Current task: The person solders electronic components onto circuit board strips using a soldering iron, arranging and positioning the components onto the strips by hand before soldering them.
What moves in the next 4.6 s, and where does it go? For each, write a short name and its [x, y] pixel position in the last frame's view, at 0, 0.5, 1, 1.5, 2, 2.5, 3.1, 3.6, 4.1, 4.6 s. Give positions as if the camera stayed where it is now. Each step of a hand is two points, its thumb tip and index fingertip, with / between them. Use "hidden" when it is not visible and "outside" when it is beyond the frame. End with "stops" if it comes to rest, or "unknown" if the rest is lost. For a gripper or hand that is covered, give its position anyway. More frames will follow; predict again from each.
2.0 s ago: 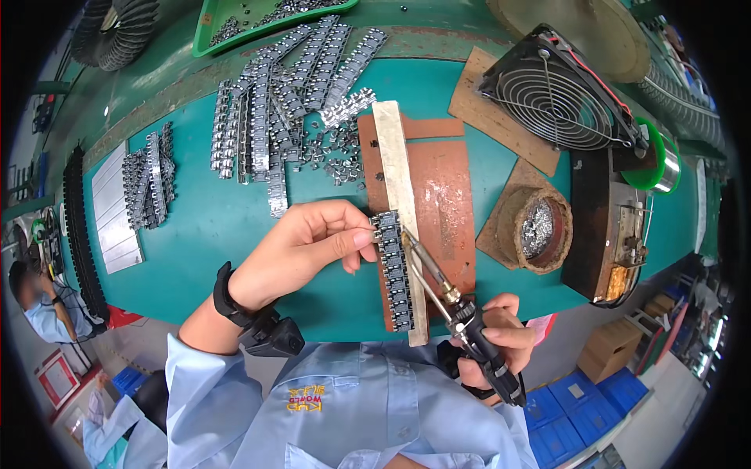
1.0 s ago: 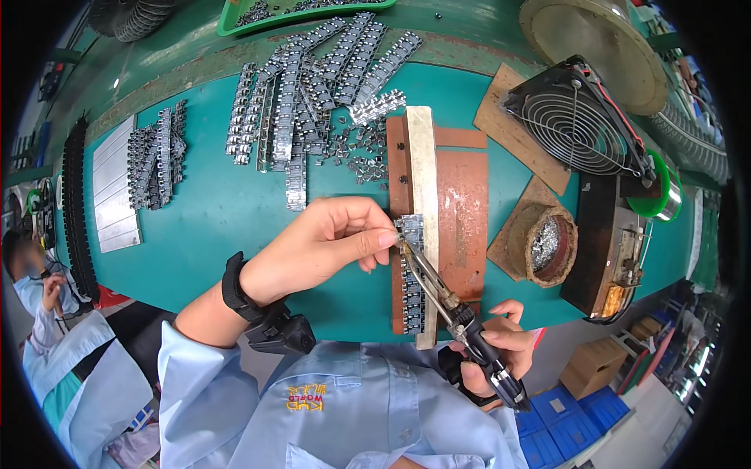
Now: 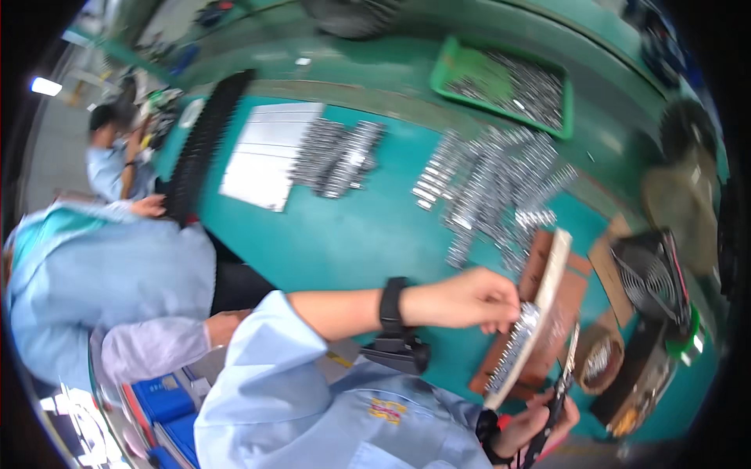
soldering iron: [560, 393] [553, 390] [560, 383] [556, 378] [557, 378] [557, 381] [552, 388] [554, 380] stops
small electronic component: hidden hidden hidden hidden [510, 263] hidden hidden [509, 311] [500, 315] [505, 320]
left hand: [518, 313]/[514, 321] [496, 267]/[494, 260] [498, 263]/[499, 254] [489, 256]/[489, 251] [500, 270]/[508, 258] [502, 270]/[502, 264] [501, 276]/[509, 269] [500, 311]/[507, 307] [492, 322]/[497, 313] [499, 321]/[499, 312]
right hand: [543, 417]/[563, 396] [545, 397]/[556, 387] [550, 401]/[563, 391] [544, 403]/[562, 389] [538, 404]/[563, 390] [548, 401]/[560, 393] [544, 398]/[561, 386] [536, 402]/[560, 391] [531, 406]/[558, 391] [525, 407]/[556, 391]

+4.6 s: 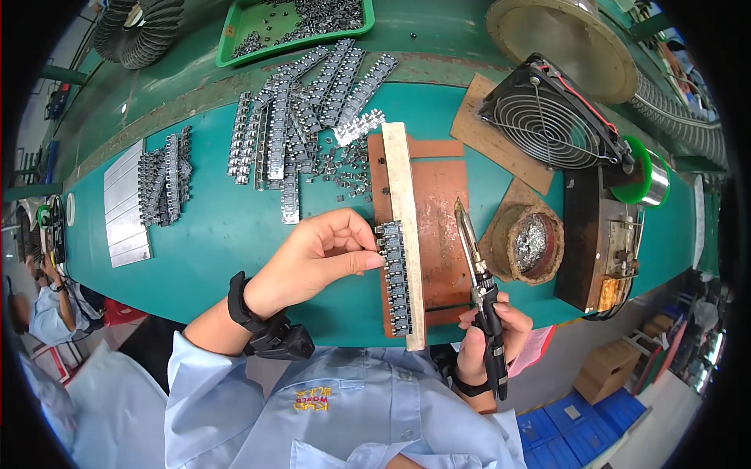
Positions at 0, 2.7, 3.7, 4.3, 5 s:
soldering iron: [485, 295] [480, 310] [451, 325] [454, 331] [501, 303]
right hand: [466, 337]/[499, 303] [467, 360]/[495, 328] [440, 364]/[470, 333] [447, 372]/[476, 340] [480, 338]/[516, 315]

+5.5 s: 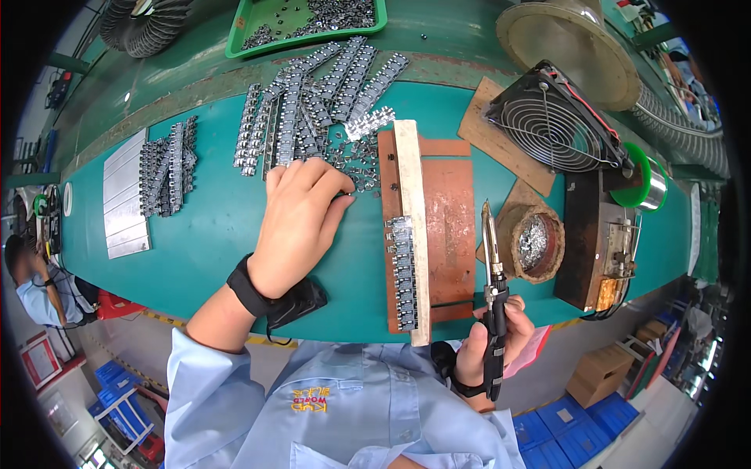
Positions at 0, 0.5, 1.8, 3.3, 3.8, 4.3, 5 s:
soldering iron: [495, 297] [493, 297] [482, 326] [453, 334] [488, 301] [481, 314] [452, 334]
small electronic component: [352, 193] [377, 252] [387, 260] stops
left hand: [343, 189]/[343, 184] [369, 256]/[372, 252] [383, 260]/[381, 236] [388, 261]/[386, 238] [386, 261]/[385, 238] [385, 263]/[382, 271] [388, 262]/[383, 273]
right hand: [470, 330]/[506, 305] [468, 325]/[503, 302] [463, 356]/[500, 326] [449, 368]/[470, 335] [469, 336]/[501, 307] [467, 355]/[495, 317] [444, 369]/[467, 336]

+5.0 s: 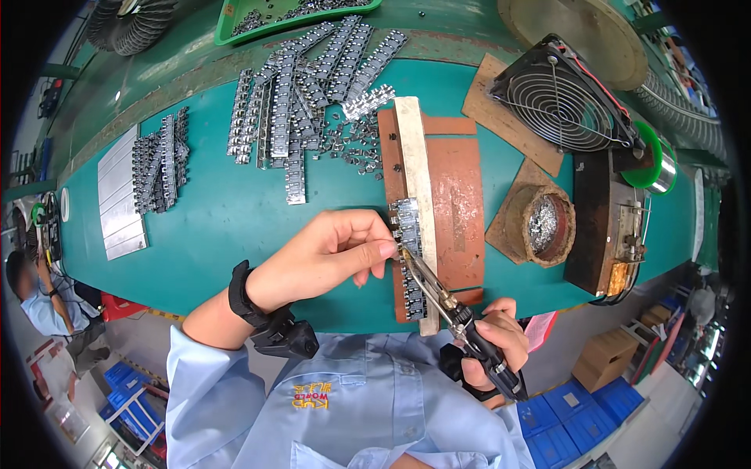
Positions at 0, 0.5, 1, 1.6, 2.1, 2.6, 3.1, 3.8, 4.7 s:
soldering iron: [462, 322] [469, 324] [500, 293] [501, 294] [498, 293] [498, 292] [491, 293] [497, 296] [461, 331]
small electronic component: hidden hidden hidden [363, 171] [370, 219] [394, 256] [390, 259] [390, 258] [398, 258]
right hand: [455, 360]/[478, 325] [459, 365]/[483, 327] [484, 343]/[516, 298] [490, 337]/[515, 293] [487, 335]/[515, 296] [486, 339]/[514, 295] [476, 333]/[507, 300] [484, 338]/[512, 300] [455, 366]/[477, 333]

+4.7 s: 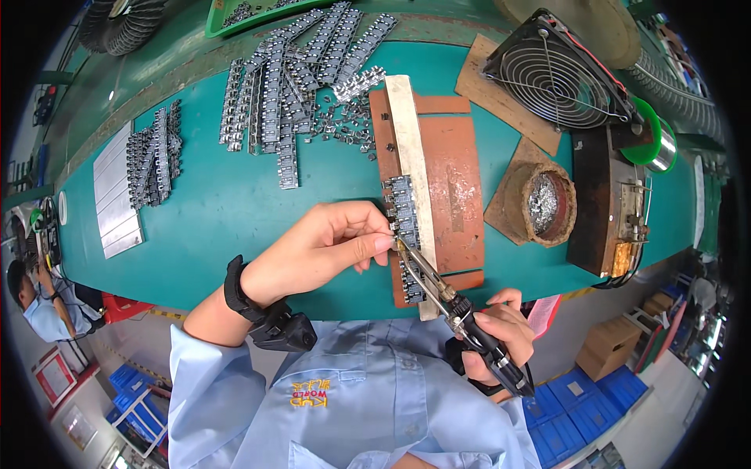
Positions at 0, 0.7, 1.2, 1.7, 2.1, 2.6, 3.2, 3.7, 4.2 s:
soldering iron: [461, 314] [464, 319] [485, 313] [506, 256] [503, 256] stops
small electronic component: hidden hidden hidden hidden hidden [372, 157] [366, 195] [384, 246] [393, 249]
right hand: [457, 351]/[478, 316] [459, 354]/[480, 318] [465, 356]/[504, 312] [482, 296]/[525, 269] [481, 294]/[525, 270] [481, 297]/[521, 269] [470, 290]/[519, 274] stops

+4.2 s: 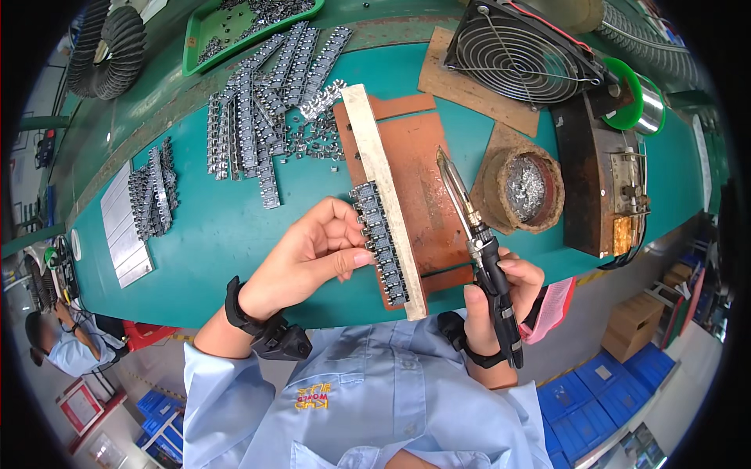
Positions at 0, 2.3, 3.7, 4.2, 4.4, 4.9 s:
soldering iron: [483, 252] [457, 325] [489, 250] stops
small electronic component: hidden hidden hidden [338, 168] [351, 228] [362, 265]
left hand: [364, 258]/[357, 230] [368, 259]/[361, 229] [325, 215]/[320, 200] [329, 180]/[327, 165] [339, 236]/[339, 223] [354, 271]/[353, 256]
right hand: [455, 289]/[506, 262] [449, 364]/[484, 332] [481, 295]/[510, 260] [472, 289]/[506, 259] stops

